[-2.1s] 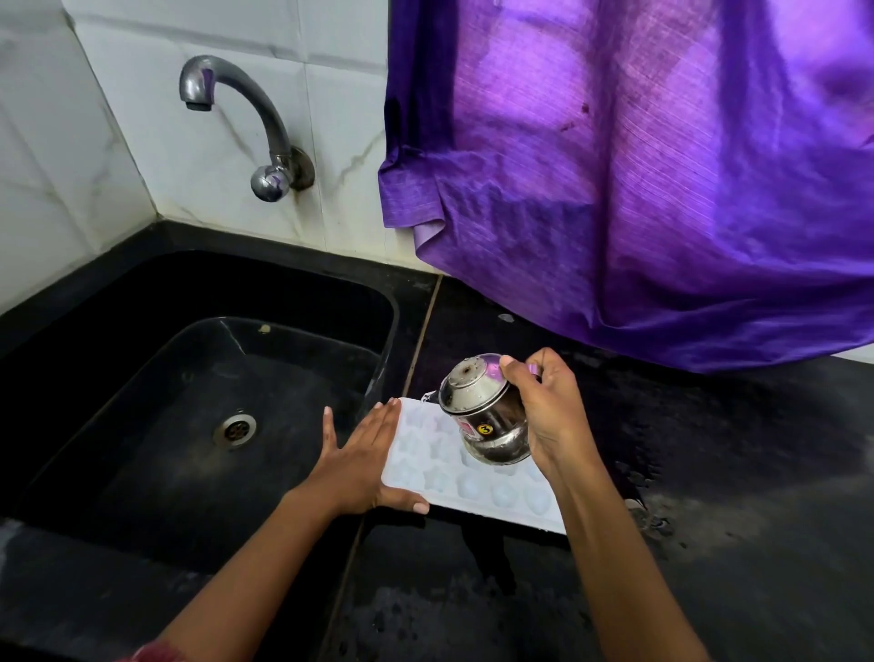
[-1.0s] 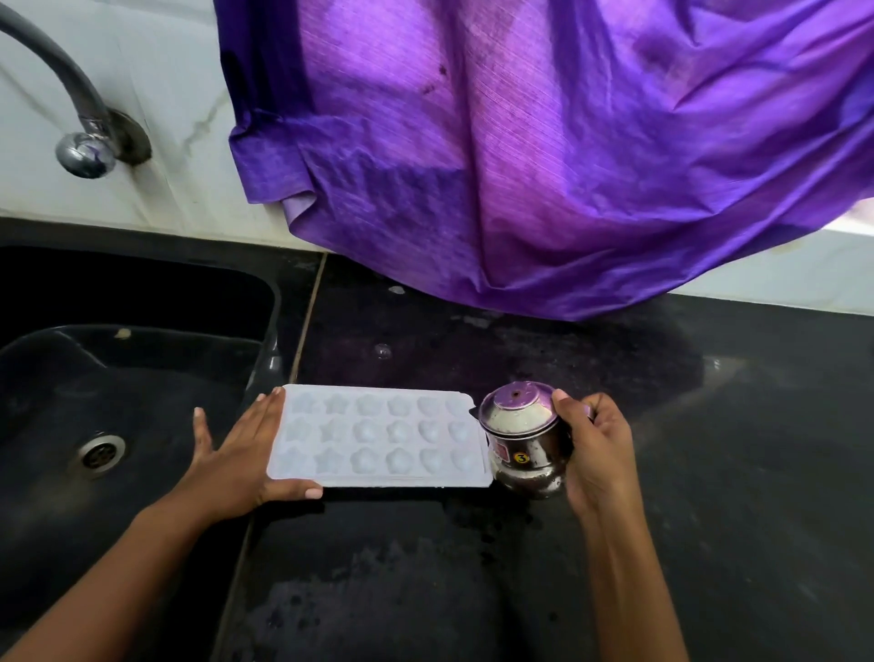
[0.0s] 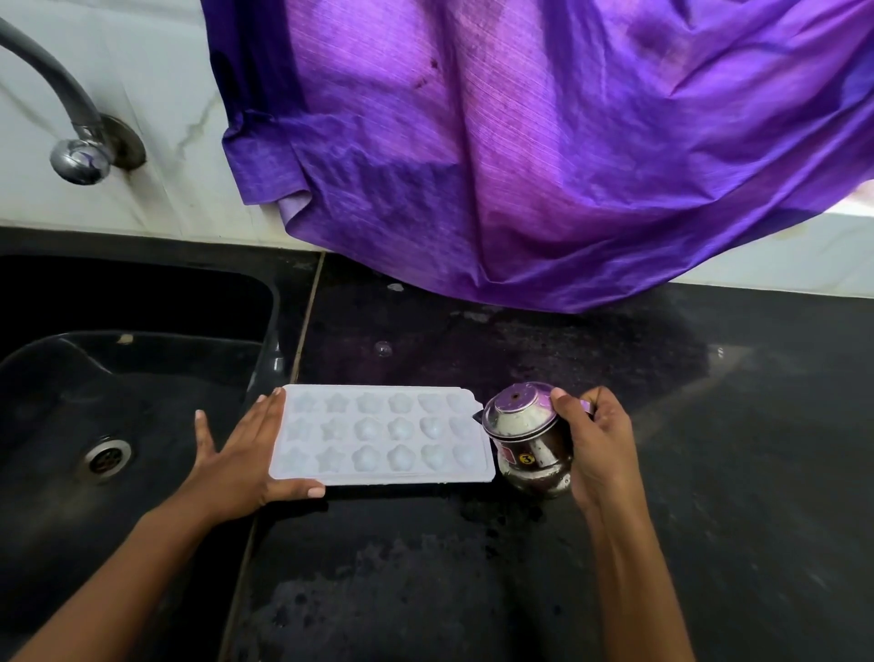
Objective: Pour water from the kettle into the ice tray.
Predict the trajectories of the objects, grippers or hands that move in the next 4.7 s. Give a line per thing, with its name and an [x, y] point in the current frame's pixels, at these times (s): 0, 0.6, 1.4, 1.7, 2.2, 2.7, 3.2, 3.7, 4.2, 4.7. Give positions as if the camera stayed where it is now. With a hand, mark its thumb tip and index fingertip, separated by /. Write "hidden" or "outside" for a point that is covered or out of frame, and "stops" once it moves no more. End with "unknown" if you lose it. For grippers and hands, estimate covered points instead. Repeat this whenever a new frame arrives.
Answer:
small steel kettle: [529, 438] [505, 430] [505, 426] [500, 424] [471, 424] [472, 422] [472, 420] [442, 413] stops
right hand: [554, 388]/[583, 408] [534, 377]/[564, 398] [526, 374]/[559, 396] [529, 374]/[560, 396] [491, 370]/[521, 388] [487, 368]/[517, 385] [496, 369]/[525, 387] [459, 359]/[488, 374] [449, 357]/[480, 373] [457, 359]/[486, 374]

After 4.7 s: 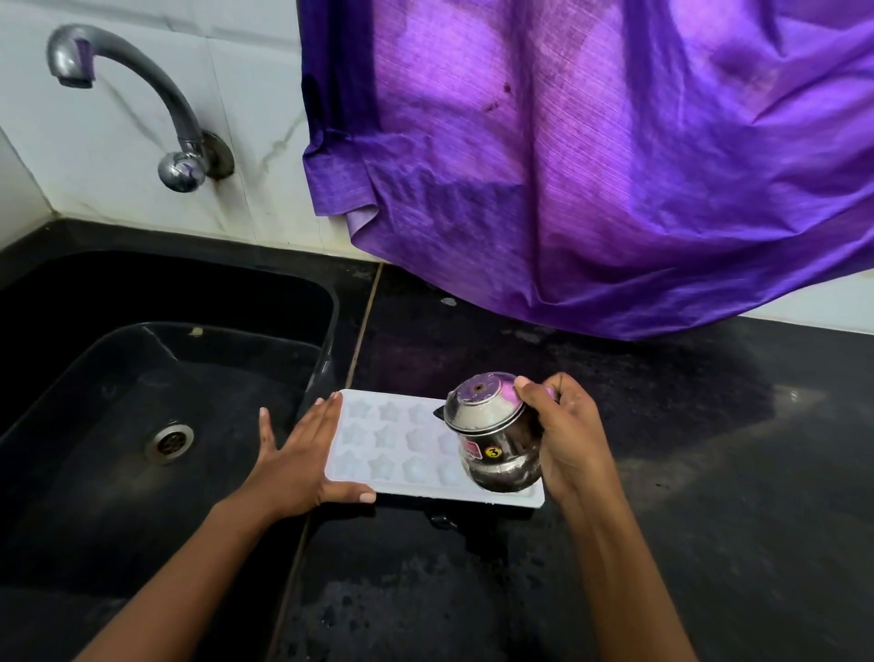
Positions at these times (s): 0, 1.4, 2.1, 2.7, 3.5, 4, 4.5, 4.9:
small steel kettle: [493, 431] [458, 424] [425, 417] [420, 412] [498, 435] [573, 480] [599, 497] [600, 499]
right hand: [516, 381]/[546, 398] [469, 369]/[502, 387] [434, 362]/[465, 378] [422, 357]/[444, 373] [519, 382]/[550, 400] [601, 430]/[638, 457] [623, 448]/[658, 475] [622, 448]/[659, 477]

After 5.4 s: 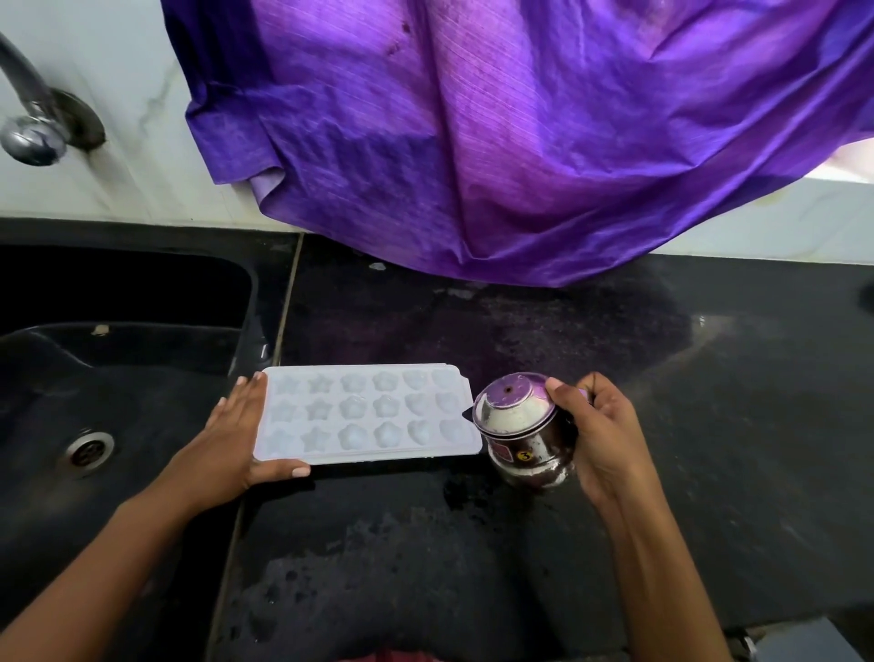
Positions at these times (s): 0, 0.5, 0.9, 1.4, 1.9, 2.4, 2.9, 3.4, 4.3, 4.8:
small steel kettle: [523, 429] [498, 418] [496, 418] [493, 419] [465, 414] [455, 411] [455, 411] [430, 407] [425, 406] [405, 405]
right hand: [546, 380]/[581, 400] [513, 367]/[547, 386] [510, 366]/[544, 385] [508, 369]/[543, 386] [482, 362]/[515, 377] [463, 357]/[499, 372] [465, 358]/[500, 373] [441, 350]/[477, 363] [429, 348]/[464, 359] [415, 348]/[448, 359]

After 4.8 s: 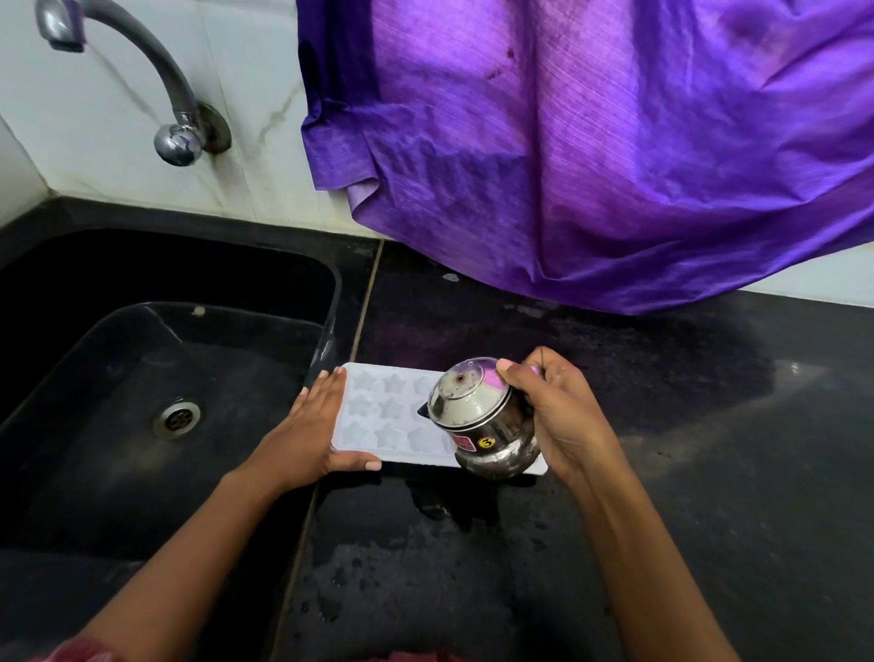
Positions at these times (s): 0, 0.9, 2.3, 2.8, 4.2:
small steel kettle: [482, 416] [466, 409] [428, 398] [427, 392] [449, 312]
left hand: [386, 466]/[347, 361] [384, 466]/[348, 362] [384, 462]/[342, 363] [385, 462]/[343, 362] [452, 317]/[434, 281]
right hand: [496, 361]/[531, 376] [470, 354]/[505, 365] [426, 345]/[459, 354] [424, 337]/[459, 345] [488, 294]/[480, 295]

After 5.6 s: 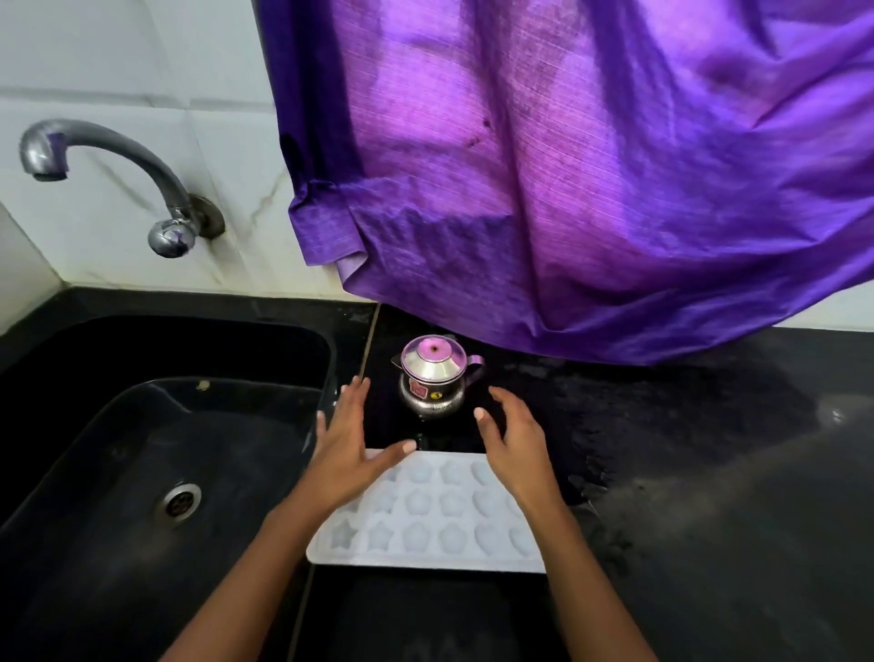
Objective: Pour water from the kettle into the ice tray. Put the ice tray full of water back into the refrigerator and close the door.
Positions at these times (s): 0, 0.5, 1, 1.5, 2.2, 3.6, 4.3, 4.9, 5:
white ice tray: [433, 508] [431, 504] [431, 503] [401, 530] outside hidden hidden hidden hidden
left hand: [418, 448]/[366, 373] [380, 611]/[317, 463] [368, 592]/[327, 467] [322, 652]/[263, 505] outside unknown
right hand: [476, 407]/[489, 385] [451, 608]/[511, 458] [451, 576]/[512, 460] [424, 628]/[501, 481] outside/[278, 638] unknown

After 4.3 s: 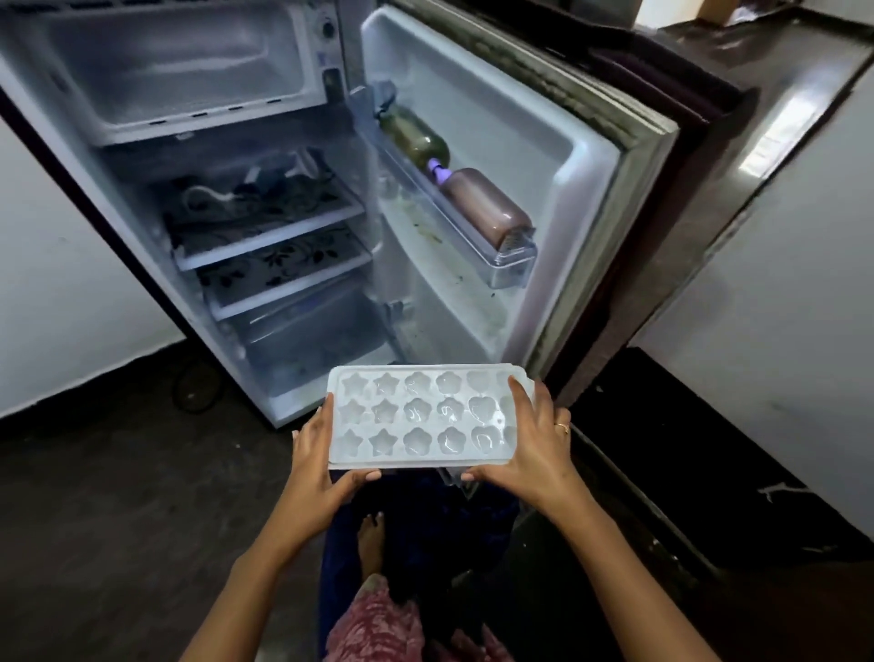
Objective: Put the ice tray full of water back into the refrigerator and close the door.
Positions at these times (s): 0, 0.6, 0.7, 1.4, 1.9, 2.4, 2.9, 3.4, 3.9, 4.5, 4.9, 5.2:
white ice tray: [429, 414] [323, 336] [313, 320] [244, 201] [223, 134] [205, 82] [203, 76] [201, 82] stops
left hand: [380, 468]/[331, 385] [277, 381]/[228, 326] [270, 362]/[219, 311] [205, 227]/[162, 202] [189, 159]/[135, 123] [182, 111]/[123, 71] [185, 101]/[139, 79] [182, 104]/[139, 82] [160, 91]/[109, 78] [216, 167]/[176, 137] [265, 208]/[228, 171] [320, 244]/[287, 205]
right hand: [457, 475]/[512, 370] [356, 382]/[400, 294] [344, 367]/[389, 282] [280, 229]/[322, 178] [273, 180]/[296, 115] [251, 111]/[260, 63] [237, 88]/[249, 56] [237, 89]/[252, 55] [234, 83]/[259, 46] [257, 149]/[270, 123] [292, 198]/[310, 171] [335, 242]/[348, 219]

